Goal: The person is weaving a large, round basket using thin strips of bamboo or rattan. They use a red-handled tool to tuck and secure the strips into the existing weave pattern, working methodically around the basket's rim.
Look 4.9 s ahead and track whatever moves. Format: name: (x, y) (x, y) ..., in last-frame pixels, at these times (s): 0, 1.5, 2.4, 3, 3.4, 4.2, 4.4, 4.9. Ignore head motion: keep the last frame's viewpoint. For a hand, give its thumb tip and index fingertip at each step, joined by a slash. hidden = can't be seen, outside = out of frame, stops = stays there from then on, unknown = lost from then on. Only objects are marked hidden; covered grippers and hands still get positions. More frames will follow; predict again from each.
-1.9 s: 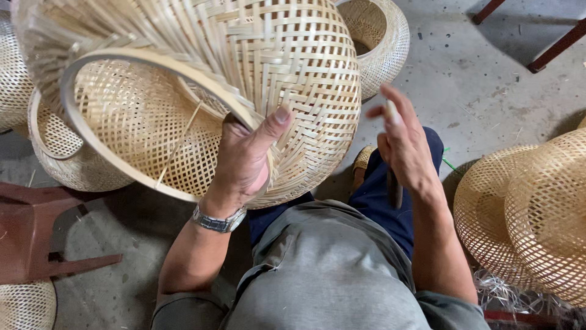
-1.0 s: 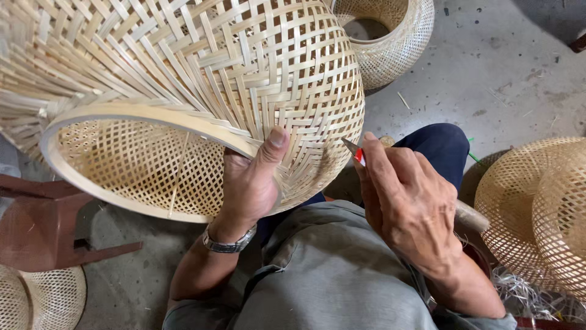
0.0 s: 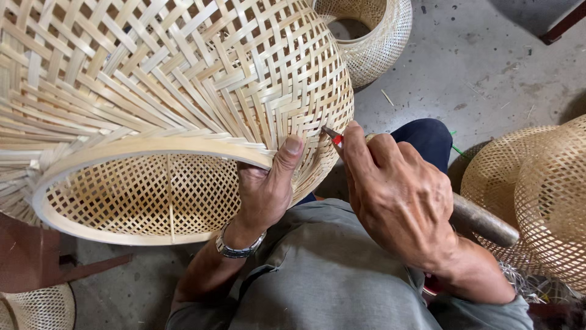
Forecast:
large woven bamboo basket: (169, 108) (159, 107) (155, 114) (154, 114) (146, 110) (154, 114) stops
long-handled knife with red tape: (414, 182) (413, 150) (352, 150) (352, 155) (380, 150) (376, 154) (372, 152) (390, 170)
left hand: (295, 145)/(299, 121) (280, 145)/(288, 130) (275, 146)/(292, 156) (272, 143)/(288, 157) (250, 134)/(261, 116) (266, 145)/(281, 166) (269, 155)/(283, 151) (275, 140)/(279, 135)
right hand: (347, 158)/(354, 126) (343, 151)/(346, 128) (315, 155)/(311, 130) (317, 156)/(316, 130) (349, 133)/(356, 115) (331, 156)/(317, 127) (330, 155)/(318, 127) (347, 155)/(348, 133)

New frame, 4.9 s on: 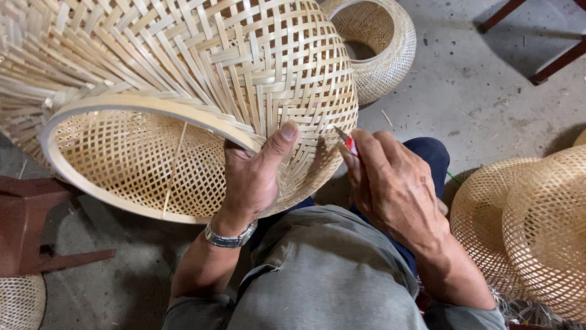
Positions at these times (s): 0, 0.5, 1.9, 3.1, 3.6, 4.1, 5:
large woven bamboo basket: (179, 99) (183, 94) (177, 96) (174, 93) (170, 95) (170, 96) (164, 93)
long-handled knife with red tape: (389, 170) (408, 177) (403, 162) (376, 151) (361, 142) (359, 140) (375, 136)
left hand: (288, 133)/(291, 130) (302, 134)/(307, 119) (282, 131)/(283, 119) (274, 134)/(272, 112) (276, 141)/(278, 128) (277, 139)/(278, 125) (251, 131)/(256, 108)
right hand: (352, 154)/(353, 134) (344, 154)/(362, 149) (343, 143)/(356, 139) (344, 153)/(346, 124) (318, 147)/(329, 120) (314, 148)/(326, 123) (349, 116)/(365, 79)

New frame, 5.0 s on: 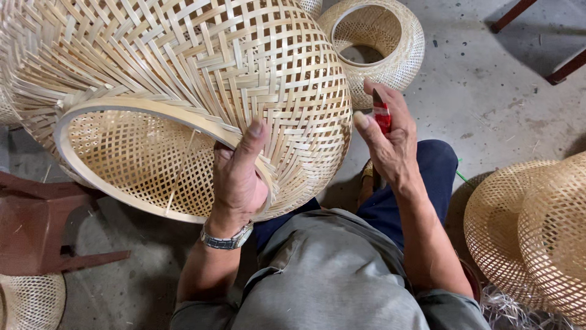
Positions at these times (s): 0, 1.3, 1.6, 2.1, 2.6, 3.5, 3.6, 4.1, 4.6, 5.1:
large woven bamboo basket: (176, 99) (177, 98) (179, 101) (195, 111) (195, 117) (174, 114) (181, 112) (178, 115) (182, 114) (186, 111)
long-handled knife with red tape: (381, 138) (362, 145) (361, 150) (358, 157) (356, 181) (360, 159) (356, 159) (353, 155) (351, 153) (358, 164)
left hand: (257, 134)/(262, 112) (272, 141)/(265, 135) (219, 128)/(220, 108) (233, 68)/(220, 92) (243, 77)/(239, 86) (237, 102)/(236, 92) (243, 114)/(234, 82) (259, 135)/(229, 93) (262, 134)/(235, 113) (276, 125)/(242, 96)
right hand: (354, 118)/(370, 82) (329, 143)/(357, 81) (323, 153)/(352, 88) (322, 152)/(349, 97) (296, 187)/(304, 141) (335, 137)/(358, 96) (330, 145)/(352, 97) (323, 139)/(345, 91) (317, 137)/(338, 88) (340, 121)/(352, 86)

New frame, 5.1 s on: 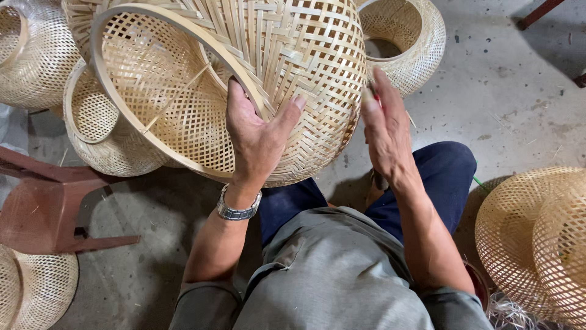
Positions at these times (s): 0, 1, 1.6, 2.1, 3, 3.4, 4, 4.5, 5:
large woven bamboo basket: (216, 79) (207, 81) (202, 81) (204, 78) (201, 77) (201, 75) (197, 75) (203, 75) (196, 77)
long-handled knife with red tape: (379, 147) (384, 166) (388, 158) (397, 153) (391, 165) (386, 165) (391, 157) (392, 147) (398, 153)
left hand: (302, 99)/(271, 68) (302, 114)/(268, 86) (308, 124)/(274, 95) (310, 124)/(270, 90) (306, 115)/(271, 92) (303, 120)/(267, 91) (300, 113)/(292, 104) (295, 121)/(289, 127) (292, 97)/(285, 87)
right hand: (365, 100)/(378, 69) (351, 150)/(356, 117) (343, 140)/(346, 122) (348, 138)/(352, 127) (346, 143)/(352, 123) (341, 145)/(346, 124) (338, 138)/(347, 112) (339, 138)/(345, 107) (350, 134)/(359, 109)

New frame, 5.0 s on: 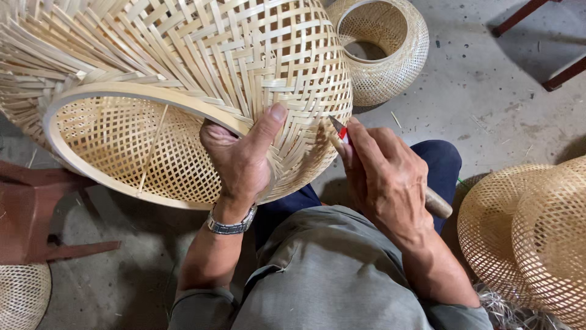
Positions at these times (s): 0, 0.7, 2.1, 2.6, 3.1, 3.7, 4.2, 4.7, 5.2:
large woven bamboo basket: (176, 93) (182, 90) (182, 86) (183, 85) (186, 84) (206, 96) (222, 110) (217, 108) (217, 108)
long-handled knife with red tape: (388, 165) (397, 160) (367, 146) (396, 143) (423, 114) (447, 103) (423, 173) (379, 182) (396, 170)
left hand: (279, 111)/(272, 101) (283, 113)/(270, 92) (279, 121)/(246, 91) (275, 119)/(256, 96) (277, 123)/(266, 102) (278, 128)/(267, 95) (279, 123)/(273, 97) stops
right hand: (339, 146)/(348, 121) (343, 144)/(346, 116) (328, 143)/(340, 106) (349, 148)/(335, 104) (359, 129)/(331, 99) (367, 139)/(331, 115) (353, 153)/(354, 124) (331, 172)/(335, 130) (344, 167)/(336, 129)

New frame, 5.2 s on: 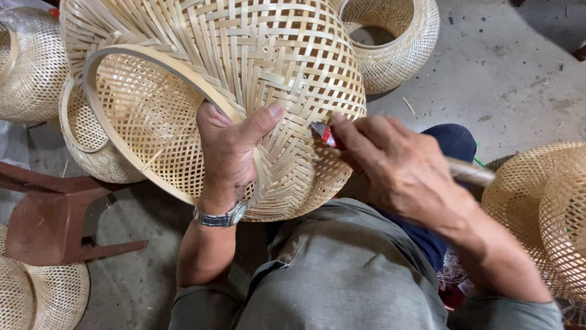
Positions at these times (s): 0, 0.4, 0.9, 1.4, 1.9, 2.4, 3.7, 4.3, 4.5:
large woven bamboo basket: (214, 101) (215, 98) (194, 78) (186, 73) (187, 66) (185, 75) (189, 77) (190, 78) (194, 80)
long-handled knife with red tape: (399, 153) (395, 151) (392, 156) (397, 152) (396, 150) (395, 157) (392, 147) (394, 136) (386, 146)
left hand: (277, 113)/(268, 87) (277, 113)/(264, 86) (288, 108)/(279, 132) (297, 100)/(292, 97) (296, 103)/(288, 111) (294, 111)/(287, 119) (306, 126)/(306, 114) (307, 128)/(304, 123) (301, 132)/(300, 122)
right hand: (346, 153)/(335, 115) (350, 145)/(349, 111) (347, 152)/(352, 108) (346, 143)/(347, 98) (351, 141)/(351, 103) (353, 146)/(341, 115) (342, 141)/(340, 107) (345, 135)/(339, 101) (345, 144)/(342, 110)

